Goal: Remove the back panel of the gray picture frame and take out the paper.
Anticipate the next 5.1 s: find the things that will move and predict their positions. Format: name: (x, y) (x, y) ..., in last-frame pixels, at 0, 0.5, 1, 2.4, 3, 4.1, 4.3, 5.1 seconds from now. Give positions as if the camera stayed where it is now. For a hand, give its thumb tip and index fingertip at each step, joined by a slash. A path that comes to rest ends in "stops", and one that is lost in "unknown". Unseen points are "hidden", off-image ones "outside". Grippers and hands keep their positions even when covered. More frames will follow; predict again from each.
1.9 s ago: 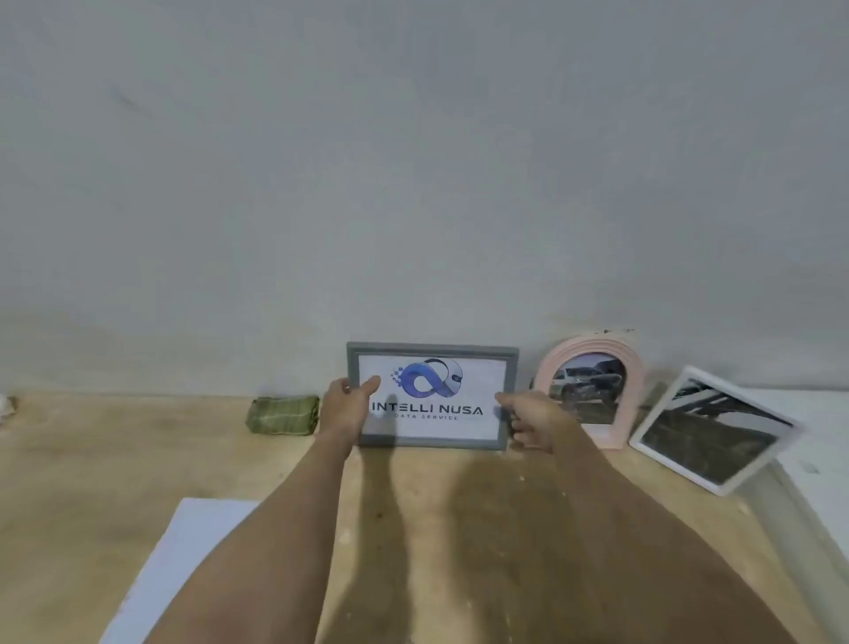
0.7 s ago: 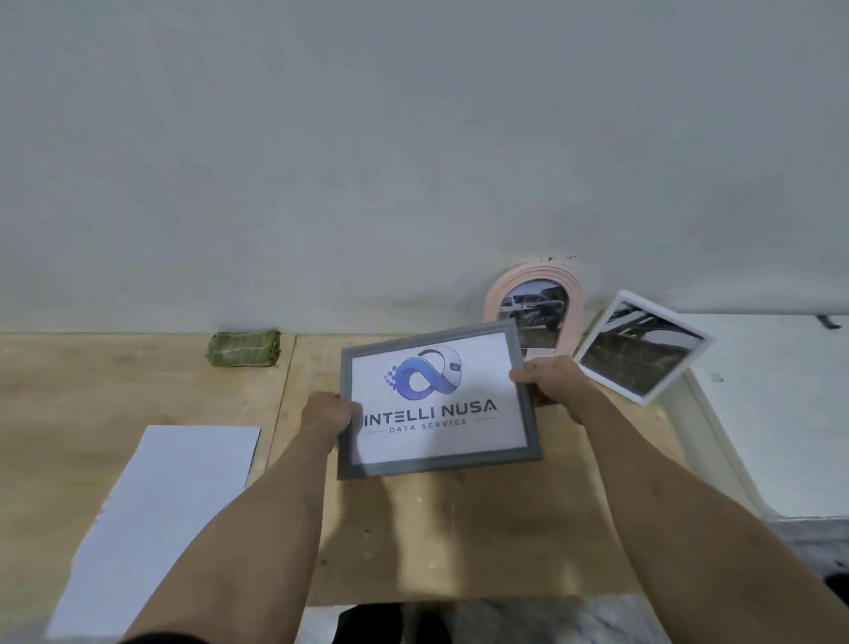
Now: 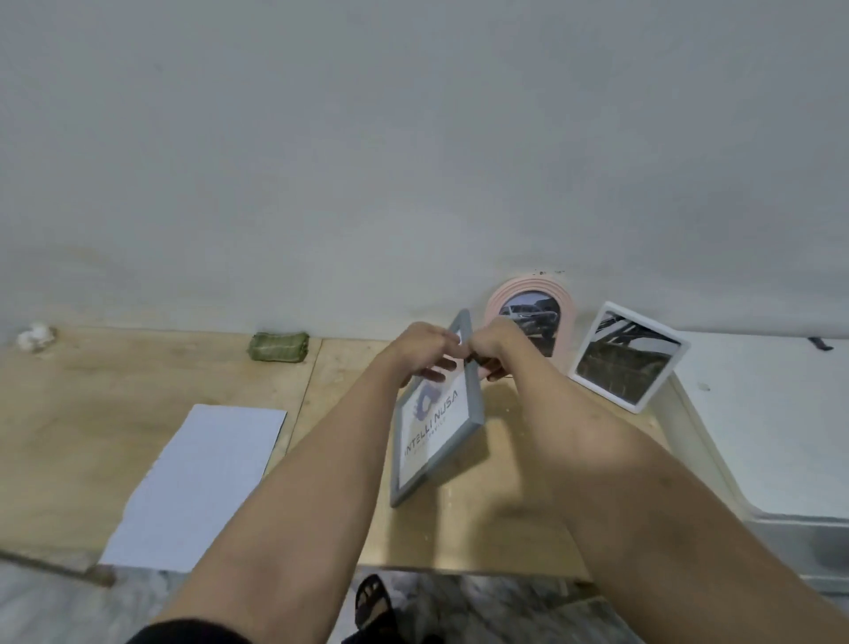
gray picture frame: (436, 412) (351, 403) (365, 418) (408, 477) (411, 475) (404, 472) stops
brown back panel: hidden (357, 409) (366, 421) (408, 475) (413, 468) (540, 452) (582, 475) (592, 490)
white paper with blue logo: (432, 416) hidden hidden hidden hidden (408, 468) stops
left hand: (467, 357)/(463, 353) (329, 355)/(330, 361) (284, 383)/(294, 384) (373, 433)/(355, 425) (368, 406)/(357, 420) (450, 431)/(461, 426) (491, 461)/(506, 455) (496, 456)/(497, 452)
right hand: (465, 356)/(471, 362) (355, 345)/(367, 368) (449, 403)/(452, 412) (435, 528)/(481, 484) (436, 522)/(496, 474) (636, 479)/(634, 476) (682, 497)/(672, 492) (667, 479)/(660, 488)

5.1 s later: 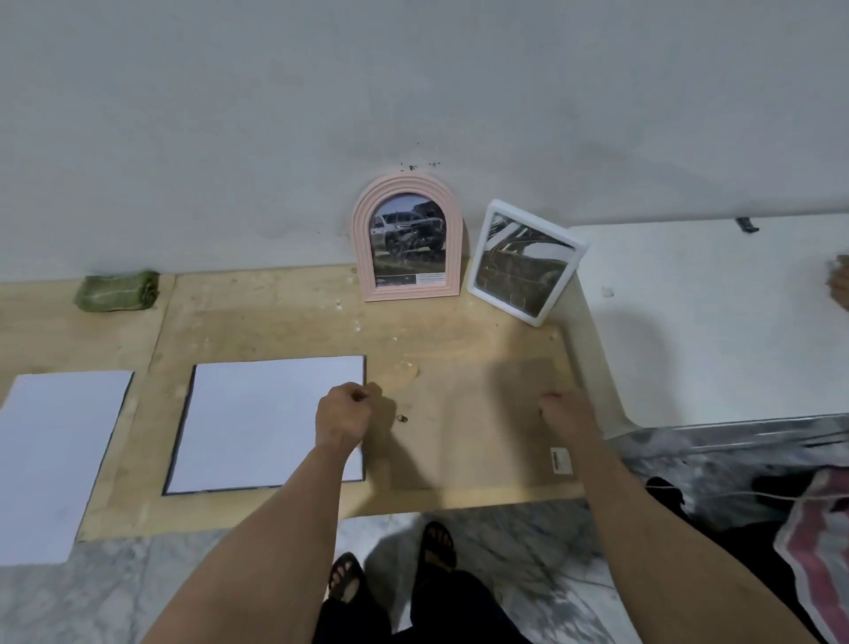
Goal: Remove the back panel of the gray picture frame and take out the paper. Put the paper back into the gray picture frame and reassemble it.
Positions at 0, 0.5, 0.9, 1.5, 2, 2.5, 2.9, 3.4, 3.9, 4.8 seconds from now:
white paper with blue logo: (269, 424) (269, 424) (269, 424) (263, 423) (263, 425) (256, 424) (237, 439) (107, 436) outside outside
paper with dark logo print and white back: (50, 462) (50, 462) (50, 462) (50, 462) (50, 462) (50, 462) (50, 462) (50, 462) (50, 462) (70, 464)
left hand: (362, 402)/(368, 395) (197, 430)/(200, 426) (180, 427)/(175, 414) (202, 411)/(185, 414) (175, 418)/(173, 412) (151, 415)/(152, 418) (119, 444)/(118, 454) outside outside outside
right hand: (547, 406)/(539, 416) (351, 418)/(349, 422) (327, 426)/(342, 412) (320, 435)/(340, 411) (320, 437)/(338, 413) (319, 445)/(338, 419) (287, 440)/(314, 415) (139, 400)/(156, 397) outside (42, 383)/(60, 360)

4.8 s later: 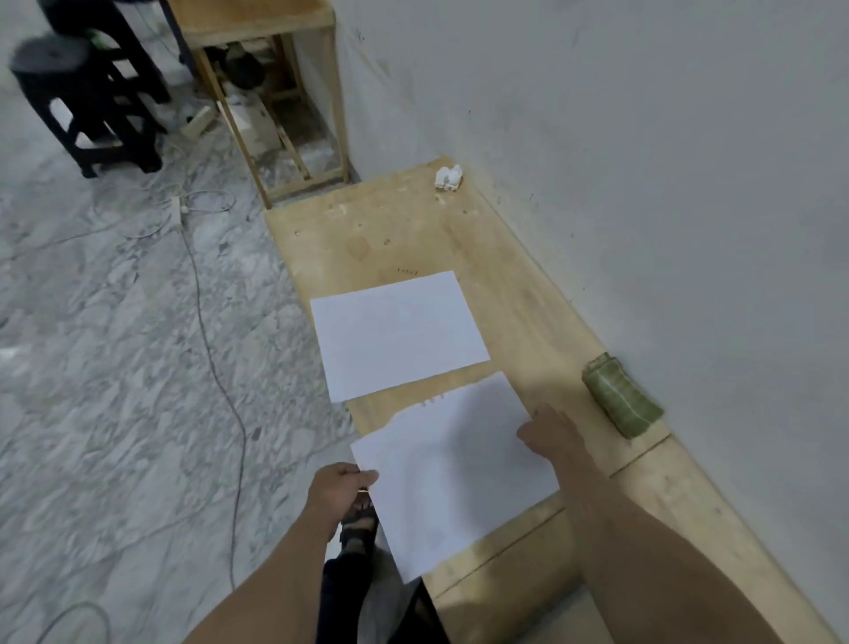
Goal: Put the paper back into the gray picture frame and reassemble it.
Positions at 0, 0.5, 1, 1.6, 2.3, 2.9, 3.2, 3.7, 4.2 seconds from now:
paper with dark logo print and white back: (454, 471) (443, 471) (424, 517) (529, 590) outside outside outside outside outside
left hand: (377, 480)/(365, 487) (367, 480)/(352, 491) (360, 481)/(378, 488) (437, 527)/(428, 520) (597, 619)/(619, 628) (604, 614)/(632, 636) (612, 611)/(625, 624) outside outside
right hand: (524, 428)/(539, 408) (541, 451)/(543, 460) (510, 512)/(515, 531) (636, 626)/(635, 623) outside outside outside outside outside

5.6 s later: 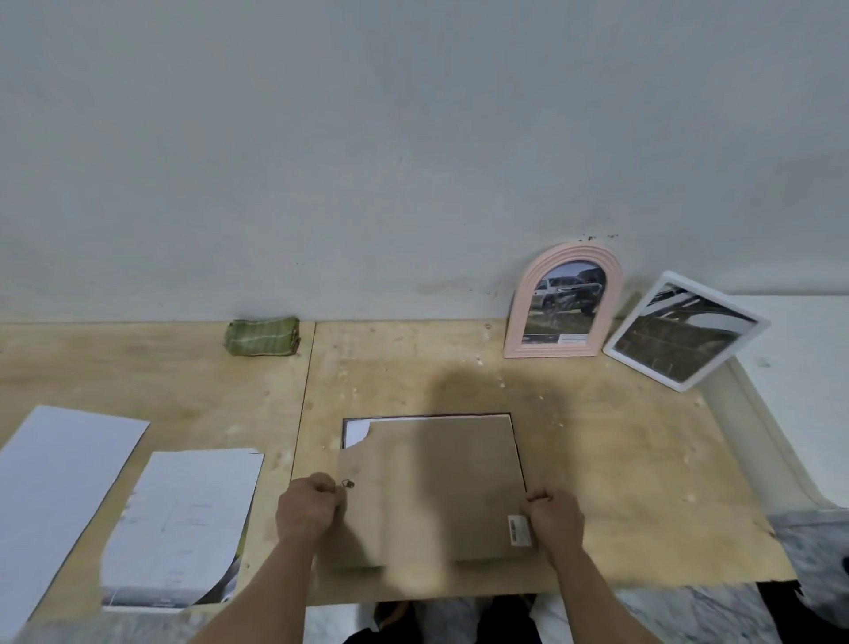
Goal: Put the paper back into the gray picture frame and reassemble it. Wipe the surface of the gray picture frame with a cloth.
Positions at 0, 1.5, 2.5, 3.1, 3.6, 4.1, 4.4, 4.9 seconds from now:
gray picture frame: (430, 489) (433, 463) (430, 479) (418, 418) (294, 341) (180, 478) (122, 516) (157, 511)
brown back panel: (431, 491) (433, 463) (430, 479) (417, 419) hidden hidden hidden hidden
paper with dark logo print and white back: hidden hidden hidden hidden hidden (173, 485) (110, 526) (146, 517)
left hand: (339, 498)/(346, 496) (350, 513)/(353, 498) (345, 500)/(346, 508) (336, 453)/(334, 454) (301, 326)/(322, 377) (37, 589)/(56, 588) outside outside/(17, 601)
right hand: (527, 508)/(520, 501) (498, 506)/(505, 489) (522, 491)/(521, 506) (489, 457)/(502, 441) (363, 401)/(353, 370) (251, 432)/(279, 389) (271, 403)/(298, 424) (282, 417)/(302, 445)

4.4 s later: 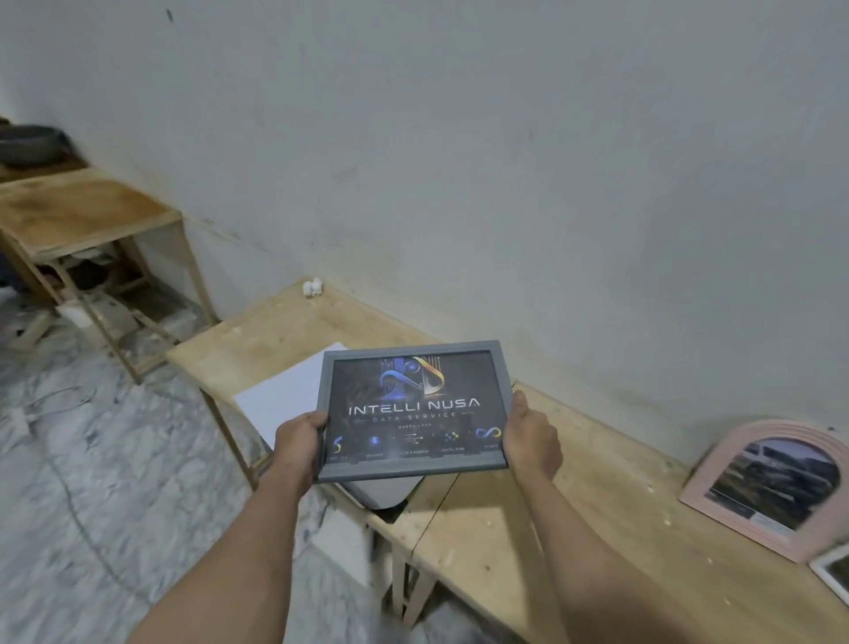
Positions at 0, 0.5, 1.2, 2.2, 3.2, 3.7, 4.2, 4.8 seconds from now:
gray picture frame: (415, 410) (407, 425) (403, 391) (426, 393) (383, 375) (351, 357) (396, 356) (417, 363)
paper with dark logo print and white back: (415, 409) (407, 424) (403, 391) (426, 393) (383, 375) (351, 357) (396, 356) (417, 363)
green checked cloth: (477, 368) (477, 368) (467, 361) (399, 365) (349, 417) (366, 401) (410, 334) (477, 325)
left hand: (328, 423)/(339, 423) (331, 410)/(340, 425) (344, 377)/(352, 380) (357, 368)/(369, 366) (305, 367)/(314, 365) (284, 345)/(291, 337) (317, 333)/(323, 331) (336, 337)/(342, 336)
right hand: (526, 395)/(520, 423) (507, 415)/(500, 446) (470, 363)/(479, 357) (395, 383)/(375, 353) (369, 412)/(329, 414) (379, 411)/(345, 393) (425, 357)/(393, 330) (483, 343)/(458, 319)

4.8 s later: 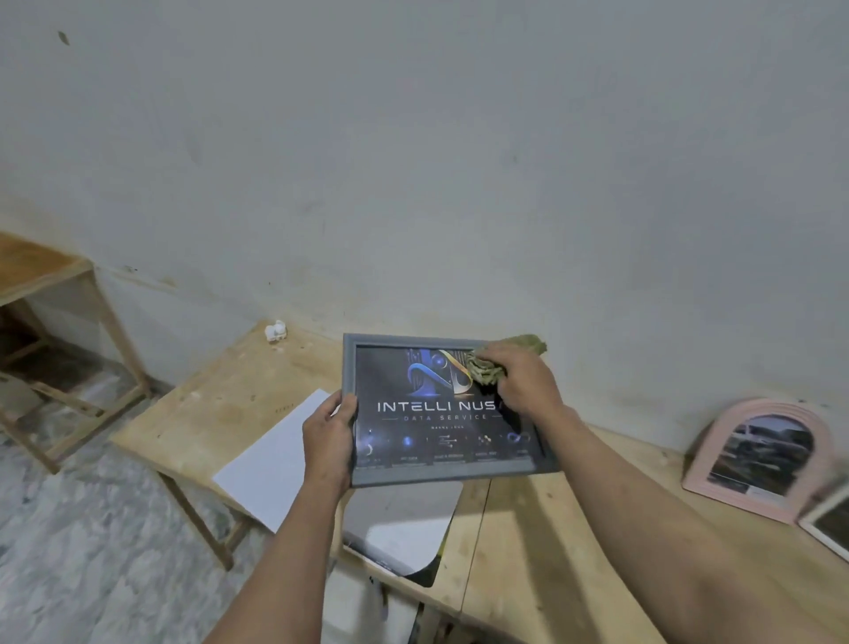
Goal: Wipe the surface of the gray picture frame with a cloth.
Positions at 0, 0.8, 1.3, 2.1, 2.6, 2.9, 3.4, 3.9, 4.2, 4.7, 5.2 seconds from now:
gray picture frame: (447, 409) (441, 428) (448, 405) (479, 410) (462, 410) (472, 395) (464, 379) (446, 395) (427, 383) (428, 394) (447, 391)
paper with dark logo print and white back: (447, 409) (441, 428) (448, 405) (479, 410) (462, 410) (472, 395) (464, 379) (446, 395) (427, 383) (428, 394) (447, 391)
green checked cloth: (501, 359) (391, 463) (416, 444) (474, 357) (395, 432) (517, 339) (365, 350) (464, 329) (495, 349) (426, 440) (519, 347)
left hand: (354, 396)/(355, 393) (353, 425)/(363, 418) (355, 392)/(353, 387) (379, 398)/(392, 392) (362, 400)/(374, 392) (369, 386)/(380, 371) (359, 372)/(369, 357) (344, 389)/(357, 382) (328, 377)/(334, 368) (343, 386)/(348, 377) (351, 375)/(357, 366)
right hand: (511, 377)/(478, 354) (409, 466)/(373, 448) (432, 472)/(385, 425) (461, 383)/(474, 344) (423, 442)/(398, 419) (522, 373)/(518, 333) (391, 381)/(362, 354) (492, 344)/(471, 322) (513, 368)/(493, 350) (449, 456)/(427, 440) (545, 374)/(511, 357)

